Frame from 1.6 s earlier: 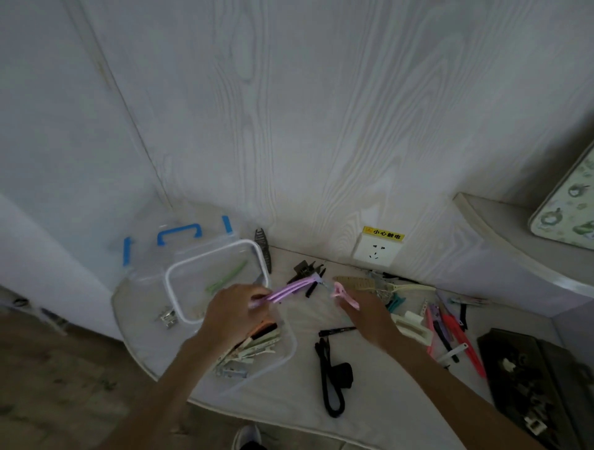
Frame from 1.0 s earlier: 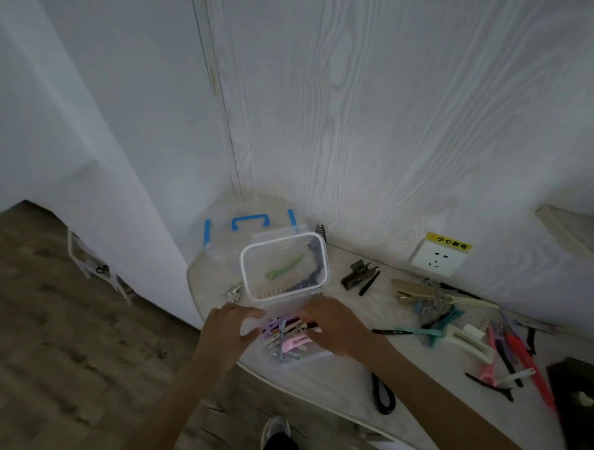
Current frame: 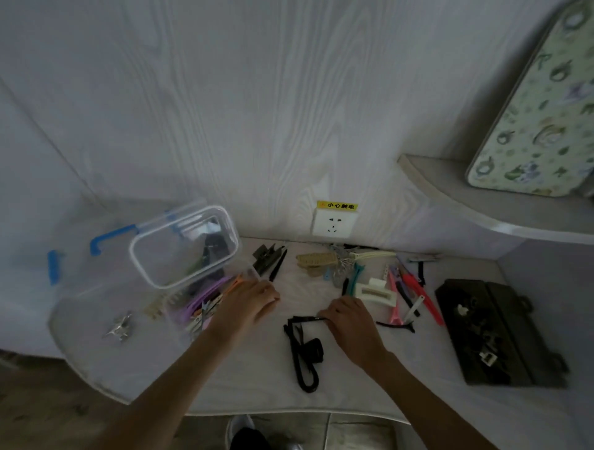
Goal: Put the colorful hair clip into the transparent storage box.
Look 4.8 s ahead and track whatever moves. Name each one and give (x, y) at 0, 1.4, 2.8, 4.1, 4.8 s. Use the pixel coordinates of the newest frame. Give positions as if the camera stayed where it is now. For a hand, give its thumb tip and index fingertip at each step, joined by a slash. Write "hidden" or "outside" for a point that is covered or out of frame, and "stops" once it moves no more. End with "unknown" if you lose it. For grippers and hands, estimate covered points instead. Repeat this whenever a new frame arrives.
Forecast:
curved black hair clip: (396, 326) (372, 321) (230, 265) hidden hidden
thin teal and black hair clip: (313, 318) (342, 336) hidden hidden hidden
slim black hair clip: (278, 264) (278, 264) (278, 264) (324, 281) (267, 216)
teal hair clip: (354, 280) (354, 280) (354, 280) (354, 280) (359, 268)
left hand: (271, 311)/(273, 306) (334, 307)/(346, 301) (213, 312)/(204, 307) (324, 300)/(318, 294) (264, 256)/(262, 248)
right hand: (332, 336)/(321, 326) (378, 324)/(376, 315) (233, 271)/(238, 250) (328, 314)/(353, 287) (365, 285)/(364, 276)

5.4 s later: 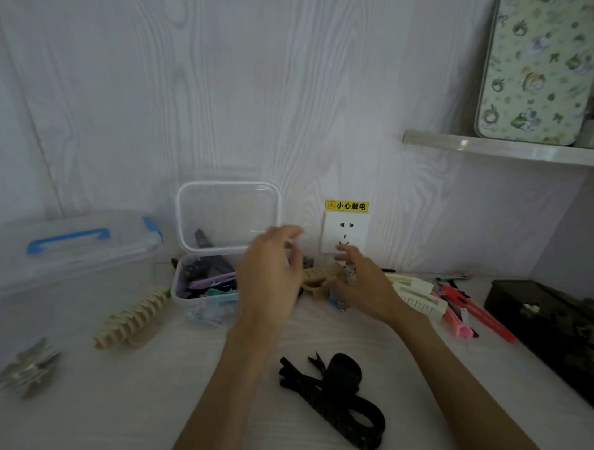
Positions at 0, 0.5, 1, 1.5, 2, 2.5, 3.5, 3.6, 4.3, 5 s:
small blue hair clip: (334, 299) (352, 290) (354, 268) (238, 247) hidden hidden hidden hidden hidden hidden
lime green hair clip: hidden hidden hidden hidden hidden (127, 312) (238, 283) stops
long red hair clip: (479, 314) (479, 314) (479, 314) (479, 314) (479, 314) (479, 314) (479, 314) (479, 314) (479, 314) (442, 291)
bright pink hair clip: (457, 323) (457, 323) (457, 323) (457, 323) (457, 323) (457, 323) (457, 323) (457, 323) (446, 312) (437, 303)
cream rectangular claw clip: (418, 299) (418, 299) (418, 299) (418, 299) (418, 299) (418, 299) (418, 299) (418, 299) (410, 297) (376, 284)
left hand: (294, 241)/(301, 225) (315, 285)/(311, 278) (336, 278)/(338, 242) (230, 252)/(233, 245) (168, 278)/(165, 297) (78, 348)/(98, 317) (192, 257)/(201, 243) (227, 263)/(235, 248) (396, 289)/(381, 292) (390, 287)/(393, 262)
right hand: (332, 275)/(332, 250) (335, 290)/(348, 287) (362, 273)/(365, 261) (331, 258)/(331, 257) (240, 294)/(233, 277) (158, 325)/(139, 315) (242, 275)/(228, 256) (290, 271)/(268, 265) (432, 299)/(425, 294) (454, 318)/(450, 285)

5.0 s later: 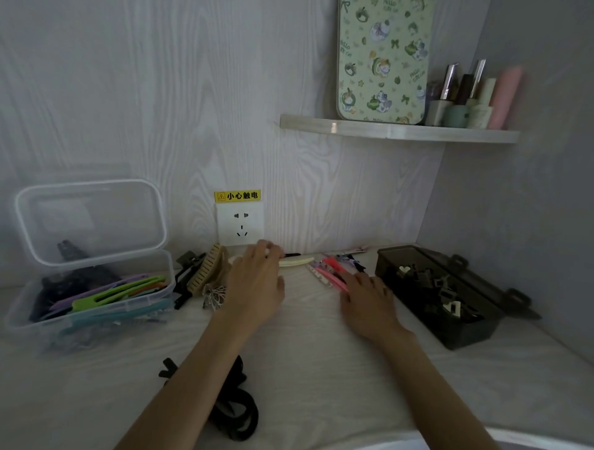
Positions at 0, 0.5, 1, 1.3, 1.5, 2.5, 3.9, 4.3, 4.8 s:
long red hair clip: (336, 266) (299, 287) (295, 291) (281, 289) (280, 272) (68, 291) stops
bright pink hair clip: (330, 278) (305, 302) (304, 310) (313, 298) (309, 298) (129, 282) stops
flat white hair clip: hidden hidden hidden hidden hidden (320, 286) (295, 303) (286, 282) (98, 255)
dark brown hair clip: hidden hidden hidden hidden (298, 285) (298, 285) (284, 287) (280, 275) (97, 247)
small white patterned hair clip: hidden hidden hidden hidden (323, 277) (323, 277) (302, 284) (318, 270) (123, 258)
cream rectangular claw clip: (260, 273) (230, 269) stops
left hand: (281, 271)/(284, 246) (290, 291)/(293, 280) (288, 298)/(284, 297) (284, 287)/(281, 292) (274, 273)/(274, 282) (77, 271)/(70, 259) (283, 296)/(272, 277) (280, 281)/(274, 277) (82, 254)/(91, 247)
right hand: (344, 289)/(341, 260) (314, 299)/(310, 268) (315, 299)/(312, 285) (312, 304)/(303, 287) (319, 303)/(315, 272) (167, 270)/(152, 263) (305, 284)/(298, 275) (315, 271)/(311, 262) (144, 263)/(127, 249)

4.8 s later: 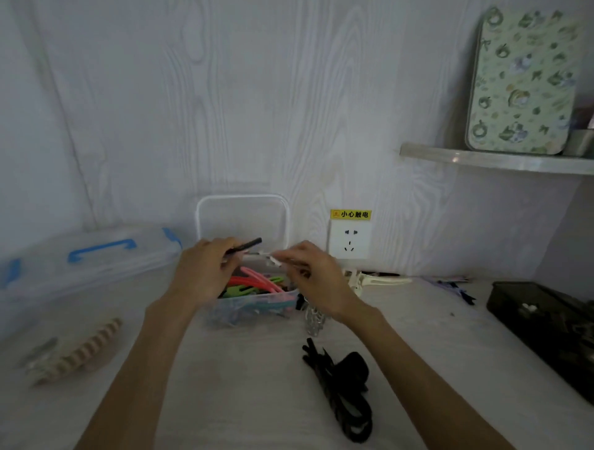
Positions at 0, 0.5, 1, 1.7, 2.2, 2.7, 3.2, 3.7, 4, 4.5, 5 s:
flat white hair clip: (249, 254) (228, 285) (228, 285) (228, 285) (228, 285) hidden hidden hidden hidden hidden hidden
long cream hair clip: (386, 280) (386, 280) (388, 296) (413, 321) (406, 317) (257, 278) (261, 296) stops
lavender and black hair clip: (453, 290) (453, 290) (453, 290) (422, 306) (429, 304) (291, 244) (273, 281) (273, 281) (273, 281) hidden hidden
pointed black hair clip: (381, 274) (381, 274) (381, 274) (381, 274) (381, 274) (381, 274) (381, 274) (389, 274) (389, 296) (269, 233) hidden
thin mint green hair clip: hidden hidden hidden (427, 290) (427, 290) (427, 290) (427, 290) (406, 280) (402, 290) (398, 290) (335, 281)
left hand: (239, 252)/(242, 246) (336, 258)/(352, 249) (367, 286)/(357, 277) (399, 321)/(408, 308) (393, 313)/(399, 303) (243, 279)/(246, 275) (280, 233)/(294, 220) (374, 280)/(371, 271) (372, 283)/(377, 282) (258, 240)/(261, 233) (226, 257)/(234, 236)
right hand: (284, 265)/(272, 252) (396, 273)/(382, 260) (406, 296)/(386, 282) (448, 304)/(434, 295) (431, 305)/(418, 297) (293, 243)/(280, 238) (350, 259)/(330, 247) (415, 280)/(448, 272) (426, 295)/(416, 295) (411, 295)/(404, 298) (318, 249)/(295, 235)

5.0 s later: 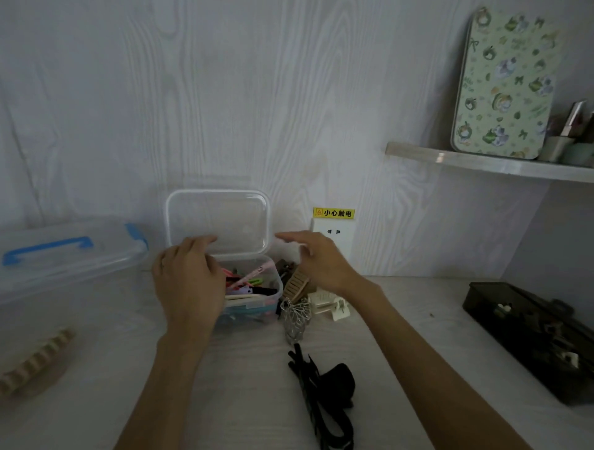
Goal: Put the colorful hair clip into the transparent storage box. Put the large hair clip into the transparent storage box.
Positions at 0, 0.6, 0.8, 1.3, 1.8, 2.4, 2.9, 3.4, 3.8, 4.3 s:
thin mint green hair clip: (318, 283) (235, 271) (235, 271) (235, 271) (235, 271) (235, 271) (235, 271) hidden hidden hidden
thin white spotted hair clip: (329, 278) (329, 278) (329, 278) (329, 278) (329, 278) (339, 289) (329, 290) (338, 280) (201, 260) hidden
large black claw clip: (326, 397) (326, 397) (335, 398) (428, 330) (431, 325) stops
tan claw clip: (296, 285) (353, 282) (378, 287) (376, 277) (375, 267) stops
silver wire claw clip: (296, 318) (296, 318) (296, 318) (326, 302) (357, 302) (394, 303) stops
clear storage box with blue latches: (60, 280) (60, 280) (60, 280) (60, 280) (60, 280) (60, 280) (60, 280) (60, 280) (60, 280) (82, 274)
clear lid with blue handle: (50, 252) (50, 252) (50, 252) (50, 252) (50, 252) (50, 252) (50, 252) (50, 252) (50, 252) (64, 253)
left hand: (200, 258)/(209, 235) (302, 405)/(340, 335) (358, 374)/(356, 339) (401, 298)/(400, 302) (316, 315)/(296, 283) (317, 311)/(316, 307) (305, 310)/(311, 302) (253, 319)/(268, 298) (187, 276)/(201, 263) outside
right hand: (301, 250)/(276, 234) (363, 272)/(364, 287) (388, 281)/(391, 292) (379, 268)/(362, 267) (364, 292)/(362, 281) (341, 285)/(339, 283) (329, 293)/(332, 298) (334, 287)/(325, 297) (217, 263)/(218, 256) (195, 268)/(198, 252)

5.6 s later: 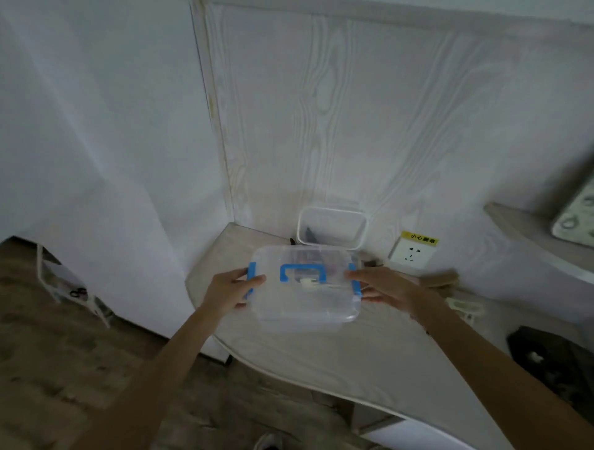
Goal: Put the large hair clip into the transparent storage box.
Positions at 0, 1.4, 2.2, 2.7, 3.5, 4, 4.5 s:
large beige toothed claw clip: (239, 288) (239, 288) (239, 288) (239, 288) (237, 300) (318, 276) (334, 332)
silver butterfly claw clip: (218, 292) (218, 292) (218, 292) (218, 292) (218, 298) (224, 288) (308, 327)
clear storage box with blue latches: (304, 299) (332, 337) stops
clear lid with blue handle: (303, 279) (333, 318) (286, 270) (241, 235) (245, 256) stops
left hand: (264, 274)/(251, 267) (306, 320)/(286, 296) (237, 292)/(239, 282) (216, 257)/(198, 242) (212, 307)/(217, 290) (218, 290)/(216, 287) (309, 312)/(315, 299)
right hand: (341, 273)/(343, 277) (391, 337)/(382, 328) (340, 269)/(331, 263) (270, 238)/(277, 228) (248, 291)/(232, 285) (317, 278)/(320, 280) (334, 328)/(341, 327)

